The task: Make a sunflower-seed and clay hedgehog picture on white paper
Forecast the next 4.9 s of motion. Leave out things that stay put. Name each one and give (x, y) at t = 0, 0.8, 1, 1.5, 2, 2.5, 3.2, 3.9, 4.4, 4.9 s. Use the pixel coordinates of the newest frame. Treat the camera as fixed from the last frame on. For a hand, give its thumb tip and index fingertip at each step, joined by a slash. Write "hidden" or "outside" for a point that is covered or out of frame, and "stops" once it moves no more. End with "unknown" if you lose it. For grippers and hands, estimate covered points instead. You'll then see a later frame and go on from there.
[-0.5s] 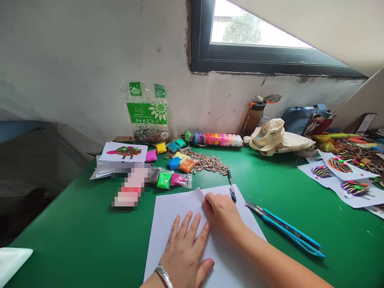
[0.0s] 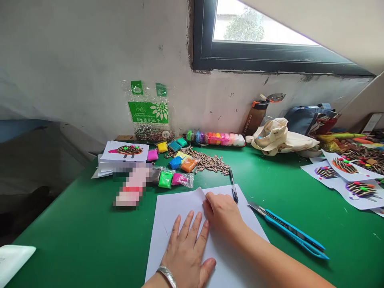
small folded white paper: (191, 216) (190, 218) (189, 219) (189, 223) (188, 222) (196, 204) (199, 208) stops
blue utility knife: (289, 230) (289, 230) (289, 230) (289, 230) (289, 230) (289, 230) (271, 213) (249, 219) (245, 220) (242, 212)
left hand: (206, 255)/(209, 223) (212, 253)/(218, 221) (213, 257)/(218, 224) (182, 281)/(187, 247) outside/(181, 254) (210, 227)/(209, 204) (207, 224)/(213, 206) (204, 225)/(211, 209) unknown
right hand: (208, 201)/(210, 206) (185, 237)/(183, 205) (187, 231)/(185, 202) (193, 222)/(193, 196) (206, 203)/(205, 187) (215, 199)/(211, 195) (252, 205)/(249, 196) (257, 228)/(250, 214) (253, 228)/(245, 215) (247, 219)/(241, 207)

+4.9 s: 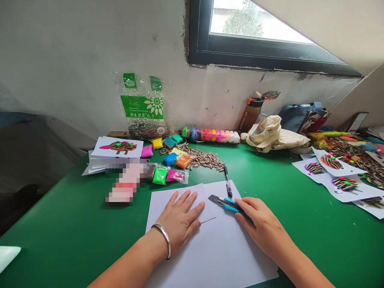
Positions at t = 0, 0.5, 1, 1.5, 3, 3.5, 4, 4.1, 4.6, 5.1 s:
blue utility knife: (235, 207) (232, 203) (229, 197) (231, 199) (233, 224) (225, 227) (215, 230) (214, 230) (207, 237) (183, 254)
right hand: (240, 214)/(234, 202) (234, 207)/(230, 197) (231, 201)/(228, 192) (234, 205)/(231, 194) (238, 228)/(229, 217) (232, 234)/(224, 222) (224, 239)/(215, 225) (223, 239)/(214, 225) (214, 241)/(205, 229) (195, 255)/(185, 244)

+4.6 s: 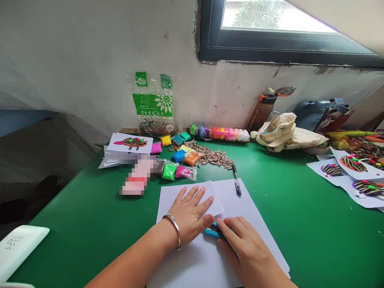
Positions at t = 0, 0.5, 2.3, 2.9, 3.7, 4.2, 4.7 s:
small folded white paper: (202, 202) (202, 203) (198, 194) (202, 200) (202, 204) (200, 202) (197, 202)
blue utility knife: (215, 230) (193, 244) (264, 189) stops
left hand: (213, 217)/(214, 198) (211, 213)/(214, 199) (194, 207)/(204, 199) (182, 185)/(183, 178) (207, 219)/(206, 196) (209, 218)/(199, 190) (202, 211)/(193, 187)
right hand: (223, 235)/(213, 223) (203, 247)/(194, 236) (217, 195)/(212, 198) (222, 184)/(229, 197) (213, 203)/(203, 195) (212, 205)/(204, 191) (204, 211)/(201, 188)

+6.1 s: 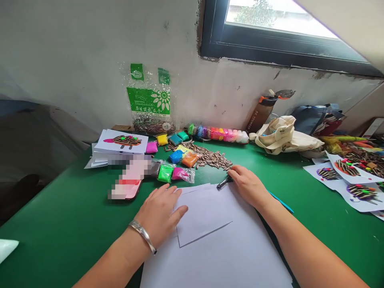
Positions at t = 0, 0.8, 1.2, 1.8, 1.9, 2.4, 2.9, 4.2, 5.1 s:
small folded white paper: (202, 216) (202, 216) (202, 216) (202, 216) (202, 216) (202, 216) (207, 206) (209, 199) (209, 199)
black pen: (224, 182) (220, 175) (238, 191) (232, 190) (228, 194) (228, 192) (232, 186) stops
left hand: (184, 206)/(181, 192) (185, 217)/(189, 197) (190, 215)/(193, 197) (193, 224)/(195, 197) (192, 224)/(195, 197) (192, 226)/(195, 197) (201, 213)/(199, 191) unknown
right hand: (237, 177)/(228, 175) (234, 176)/(230, 179) (227, 192)/(228, 193) (223, 193)/(223, 195) (217, 198)/(218, 197) (222, 193)/(214, 195) (223, 185)/(216, 187) (223, 193)/(222, 198) (220, 193)/(219, 198)

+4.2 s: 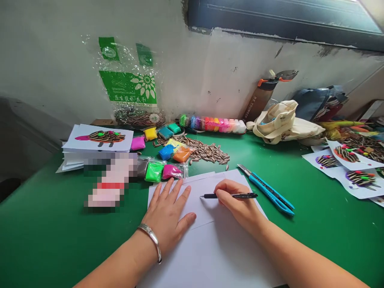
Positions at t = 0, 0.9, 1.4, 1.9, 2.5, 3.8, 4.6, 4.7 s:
black pen: (229, 196) (227, 197) (227, 194) (234, 190) (247, 188) (235, 205) (246, 199) (248, 197)
right hand: (219, 193)/(217, 199) (216, 193)/(214, 199) (217, 191)/(216, 198) (224, 185)/(224, 193) (237, 183)/(235, 190) (223, 200)/(220, 206) (235, 196)/(233, 202) (237, 194)/(235, 201)

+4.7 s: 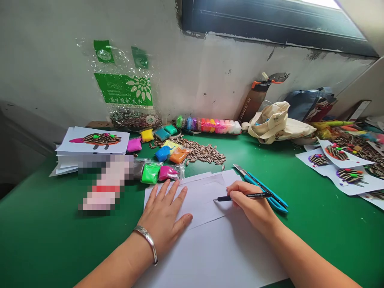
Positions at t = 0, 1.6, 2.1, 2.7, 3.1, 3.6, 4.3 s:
black pen: (242, 197) (254, 184) (225, 210) (222, 209) (221, 212) (221, 215) (229, 208)
right hand: (232, 194)/(230, 201) (244, 180)/(241, 184) (210, 210)/(205, 203) (208, 205)/(203, 203) (207, 211)/(201, 207) (207, 214)/(201, 212) (214, 204)/(209, 211)

